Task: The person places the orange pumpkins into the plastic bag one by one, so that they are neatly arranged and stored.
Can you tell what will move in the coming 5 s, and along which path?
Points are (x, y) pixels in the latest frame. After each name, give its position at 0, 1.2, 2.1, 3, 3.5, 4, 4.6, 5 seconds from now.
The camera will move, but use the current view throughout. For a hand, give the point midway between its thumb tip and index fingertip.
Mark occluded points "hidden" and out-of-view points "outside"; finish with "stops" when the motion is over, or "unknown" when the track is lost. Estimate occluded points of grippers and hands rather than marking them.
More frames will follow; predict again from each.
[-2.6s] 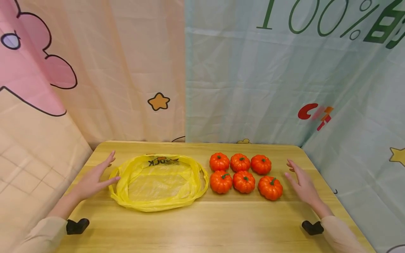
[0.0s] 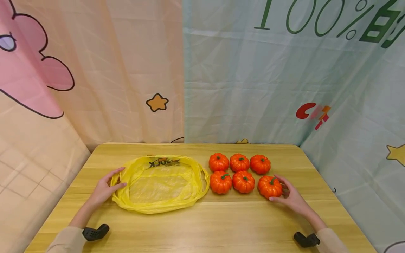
small orange pumpkin: (270, 187) (269, 187) (267, 180) (250, 173) (233, 171) (211, 176) (184, 181) (175, 178)
right hand: (272, 187) (271, 187) (269, 181) (252, 174) (234, 173) (212, 177) (184, 182) (174, 178)

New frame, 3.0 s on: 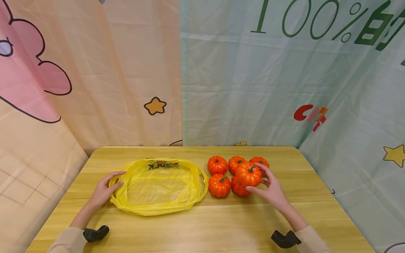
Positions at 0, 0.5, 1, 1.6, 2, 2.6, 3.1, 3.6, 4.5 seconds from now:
small orange pumpkin: (249, 175) (232, 174) (210, 178) (183, 184) (173, 181) (159, 172) (150, 173) (145, 173) (140, 174)
right hand: (251, 176) (232, 176) (211, 180) (183, 185) (172, 182) (158, 173) (149, 173) (142, 175) (139, 175)

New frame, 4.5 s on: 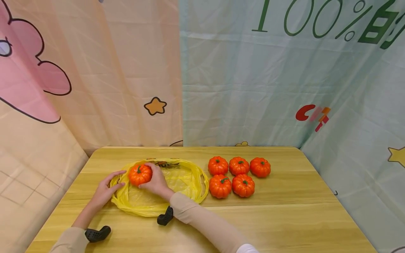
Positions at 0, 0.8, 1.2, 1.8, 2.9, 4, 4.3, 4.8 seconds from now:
right hand: (139, 176) (139, 175) (145, 170) (167, 165) (222, 167) (262, 166) stops

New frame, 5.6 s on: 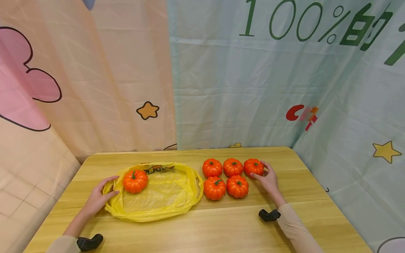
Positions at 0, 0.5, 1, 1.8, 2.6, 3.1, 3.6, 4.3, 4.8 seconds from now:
small orange pumpkin: (254, 168) (254, 168) (255, 167) (252, 160) (228, 164) (209, 171) (192, 177) (175, 181) (167, 181)
right hand: (256, 168) (256, 169) (257, 167) (254, 162) (229, 167) (211, 174) (193, 179) (175, 182) (165, 181)

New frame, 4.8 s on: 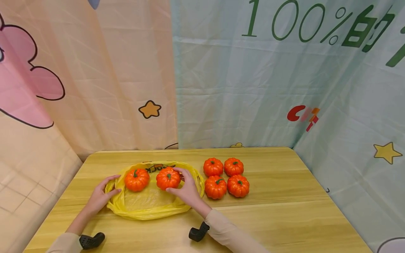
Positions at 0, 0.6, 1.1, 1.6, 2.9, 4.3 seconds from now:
small orange pumpkin: (168, 179) (161, 178) stops
right hand: (167, 179) (159, 177) (157, 177) (159, 176) (173, 169) (223, 166)

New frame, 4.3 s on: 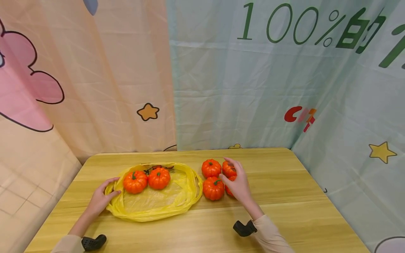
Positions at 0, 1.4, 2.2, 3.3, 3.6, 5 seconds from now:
small orange pumpkin: (232, 188) (232, 188) (236, 186) (237, 185) (238, 183) (205, 176)
right hand: (220, 167) (238, 182) (236, 184) (236, 185) (237, 183) (203, 176)

